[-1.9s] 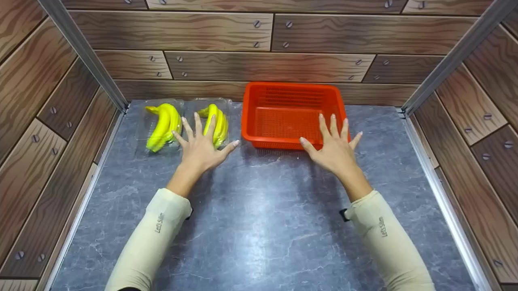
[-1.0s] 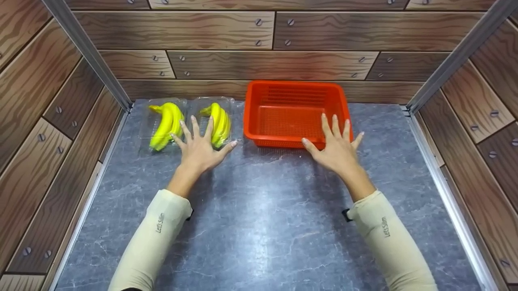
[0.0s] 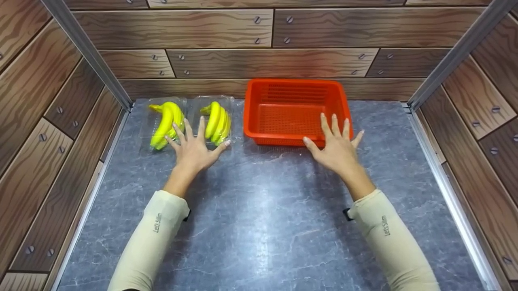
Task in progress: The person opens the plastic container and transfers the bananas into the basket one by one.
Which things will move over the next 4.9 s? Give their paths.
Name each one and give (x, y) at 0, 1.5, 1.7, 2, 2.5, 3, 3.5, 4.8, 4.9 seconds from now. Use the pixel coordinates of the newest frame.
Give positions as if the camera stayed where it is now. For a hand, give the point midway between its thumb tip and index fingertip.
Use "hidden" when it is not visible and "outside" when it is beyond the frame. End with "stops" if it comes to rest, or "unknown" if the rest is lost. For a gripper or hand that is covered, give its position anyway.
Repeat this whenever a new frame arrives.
clear plastic clamshell container of bananas: (163, 125) (163, 125) (163, 125) (163, 125) (165, 124) (163, 126) (157, 134) (159, 158) (159, 160)
left hand: (225, 134) (183, 137) (171, 139) (158, 141) (155, 140) (147, 144) (136, 148) (135, 156) (136, 156)
right hand: (319, 130) (318, 137) (315, 139) (303, 145) (286, 156) (284, 159) (281, 164) (206, 171) (202, 170)

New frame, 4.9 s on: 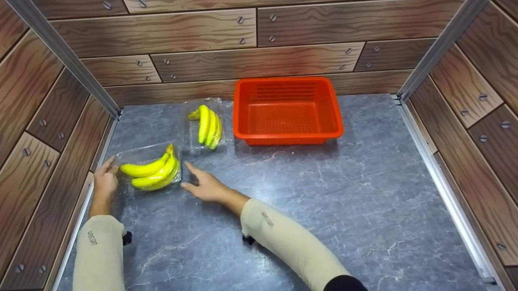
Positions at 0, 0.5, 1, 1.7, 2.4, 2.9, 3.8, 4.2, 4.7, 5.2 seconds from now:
clear plastic clamshell container of bananas: (149, 167) (152, 172) (156, 173) (158, 173) (160, 173) (165, 175) (184, 177) (196, 176) (215, 174) (230, 173)
left hand: (126, 165) (131, 165) (134, 166) (136, 165) (138, 166) (144, 167) (163, 168) (175, 168) (194, 165) (209, 164)
right hand: (194, 175) (182, 180) (184, 178) (186, 171) (187, 172) (192, 173) (212, 174) (225, 173) (243, 172) (259, 172)

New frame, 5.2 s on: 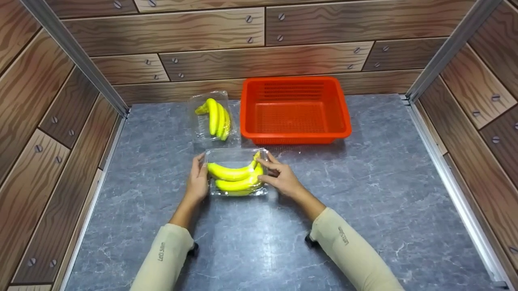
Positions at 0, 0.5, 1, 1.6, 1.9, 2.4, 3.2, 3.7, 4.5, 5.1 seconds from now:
clear plastic clamshell container of bananas: (236, 172) (252, 173) (255, 173) stops
left hand: (215, 163) (230, 162) (233, 162) (232, 164) (233, 168) (236, 171) (240, 179) stops
right hand: (266, 171) (281, 173) (285, 172) (286, 172) (286, 171) (287, 171) (289, 170) (288, 170) (289, 170) (275, 172)

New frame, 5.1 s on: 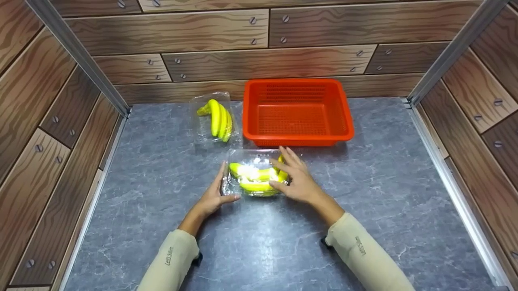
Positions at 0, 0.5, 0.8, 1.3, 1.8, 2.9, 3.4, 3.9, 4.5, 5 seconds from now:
right hand: (277, 174) (255, 178) (253, 178) unknown

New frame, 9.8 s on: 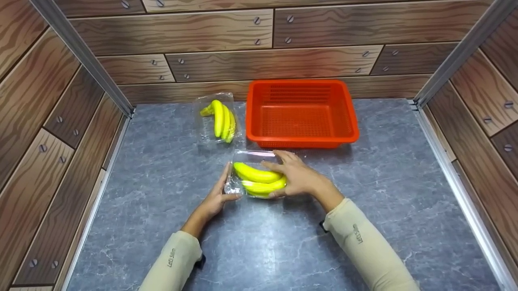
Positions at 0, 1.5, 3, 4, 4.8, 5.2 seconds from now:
right hand: (273, 182) (273, 179) (273, 172) (277, 166) (289, 157) (298, 142)

